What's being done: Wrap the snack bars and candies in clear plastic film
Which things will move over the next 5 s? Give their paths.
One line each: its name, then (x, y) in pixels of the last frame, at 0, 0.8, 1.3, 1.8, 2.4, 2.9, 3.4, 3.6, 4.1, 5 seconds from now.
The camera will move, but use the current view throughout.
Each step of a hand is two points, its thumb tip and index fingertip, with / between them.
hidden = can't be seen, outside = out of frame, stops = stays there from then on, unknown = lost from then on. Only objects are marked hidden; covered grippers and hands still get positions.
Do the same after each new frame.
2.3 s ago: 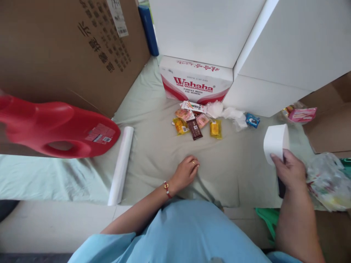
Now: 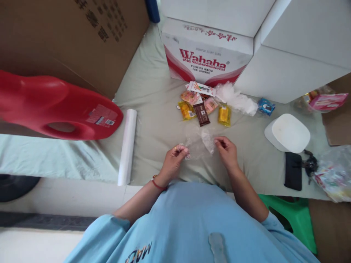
yellow snack packet: (224, 115) (224, 115) (224, 115) (224, 115) (224, 115) (224, 115) (224, 115) (224, 115) (224, 114) (201, 151)
clear plastic film sheet: (201, 144) (209, 142) (202, 139) (203, 146) (199, 148) (198, 149) (202, 152) (204, 153) (199, 154) (199, 154)
left hand: (188, 149)/(187, 153) (185, 152)/(182, 150) (183, 145)/(177, 147) (171, 127)/(167, 125) (193, 163)/(194, 160) (169, 167)/(171, 152) (189, 149)/(190, 135) stops
right hand: (215, 140)/(214, 139) (232, 135)/(233, 131) (221, 146)/(219, 146) (202, 173)/(195, 166) (204, 155)/(200, 146) (224, 146)/(227, 135) (223, 183)/(218, 171) (239, 179)/(236, 169) (222, 118)/(231, 111) (203, 158)/(199, 146)

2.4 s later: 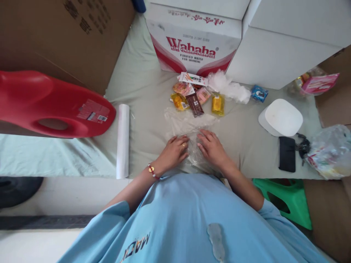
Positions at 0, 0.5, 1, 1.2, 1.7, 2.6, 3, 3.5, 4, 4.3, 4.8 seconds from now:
yellow snack packet: (218, 104) (218, 104) (218, 104) (218, 104) (217, 103) (196, 141) (193, 141) (198, 142) (198, 142) (198, 142) (193, 141)
clear plastic film sheet: (194, 137) (192, 138) (197, 141) (199, 142) (193, 143) (193, 143) (193, 143) (196, 144) (196, 136) (198, 134) (198, 131)
left hand: (189, 153)/(190, 150) (166, 158)/(166, 144) (184, 140)/(185, 126) (185, 141)/(183, 125) (186, 141)/(184, 126) (185, 139)/(184, 125) (184, 139)/(184, 125) (169, 169)/(172, 162) (169, 143)/(169, 146) (174, 131)/(173, 135) (180, 143)/(184, 138)
right hand: (199, 144)/(195, 136) (218, 134)/(222, 124) (220, 171)/(215, 160) (235, 165)/(232, 156) (216, 108)/(225, 100) (199, 148)/(195, 136) (199, 148)/(194, 139) (219, 168)/(215, 164) (221, 146)/(218, 147) (223, 127)/(220, 126) (194, 140)/(190, 140)

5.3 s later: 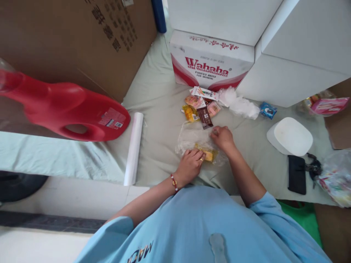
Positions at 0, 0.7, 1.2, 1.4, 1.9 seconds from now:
clear plastic film sheet: (200, 143) (192, 149) (196, 152) (196, 152) (211, 154)
left hand: (202, 159)/(206, 156) (171, 145)/(173, 143) (187, 152)/(185, 146) (187, 150)/(186, 152) (202, 166)/(212, 158)
right hand: (211, 134)/(212, 131) (207, 163)/(196, 159) (205, 164)/(196, 159) (204, 164)/(194, 159) (220, 161)/(217, 153)

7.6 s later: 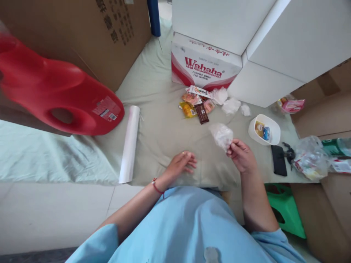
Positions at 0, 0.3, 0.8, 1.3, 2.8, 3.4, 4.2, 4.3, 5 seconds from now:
clear plastic film sheet: (222, 135) (203, 155) (202, 163) (208, 153) (210, 146) (204, 148) (202, 142) (203, 145) (214, 153)
left hand: (191, 153)/(194, 159) (201, 150)/(203, 151) (203, 160)/(204, 159) (203, 151)/(199, 147) (190, 140)/(188, 144) (185, 143)/(181, 147) (171, 141)/(166, 140) (169, 143)/(163, 140) (197, 148)/(197, 140)
right hand: (231, 144)/(230, 143) (213, 167)/(211, 168) (216, 156)/(211, 157) (215, 155)/(216, 151) (229, 150)/(230, 152) (214, 160)/(217, 151) (235, 154)/(234, 154) (235, 155)/(233, 155) (240, 159)/(238, 162)

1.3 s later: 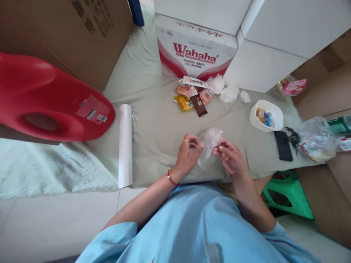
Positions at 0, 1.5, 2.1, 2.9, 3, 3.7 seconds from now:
clear plastic film sheet: (210, 146) (211, 138) (205, 141) (202, 135) (203, 139) (216, 146)
left hand: (205, 145)/(199, 141) (189, 135)/(187, 139) (184, 138)/(180, 142) (169, 138)/(163, 137) (167, 140)/(160, 137) (198, 142)/(197, 134)
right hand: (218, 147)/(218, 143) (231, 141)/(232, 143) (217, 153)/(219, 143) (238, 145)/(237, 145) (238, 145)/(236, 145) (243, 149)/(241, 152)

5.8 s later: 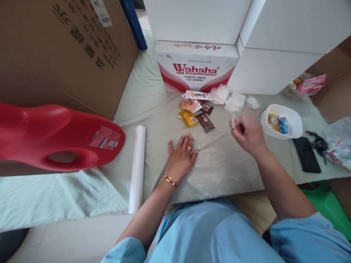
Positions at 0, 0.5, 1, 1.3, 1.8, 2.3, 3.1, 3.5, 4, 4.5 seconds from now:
pink snack packet: (234, 123) (212, 159) (210, 161) (212, 162) stops
pink snack packet: (190, 105) (190, 105) (190, 105) (190, 105) (191, 104) (212, 147) (211, 154) (214, 155) (210, 160) (208, 158)
right hand: (231, 127)/(235, 130) (214, 165)/(209, 155) (212, 157)/(208, 154) (203, 109)/(203, 112) (201, 105)/(200, 106) (227, 156)/(218, 157) (212, 159)/(210, 148) (212, 161)/(210, 150) (212, 165)/(206, 155) (211, 165)/(205, 155)

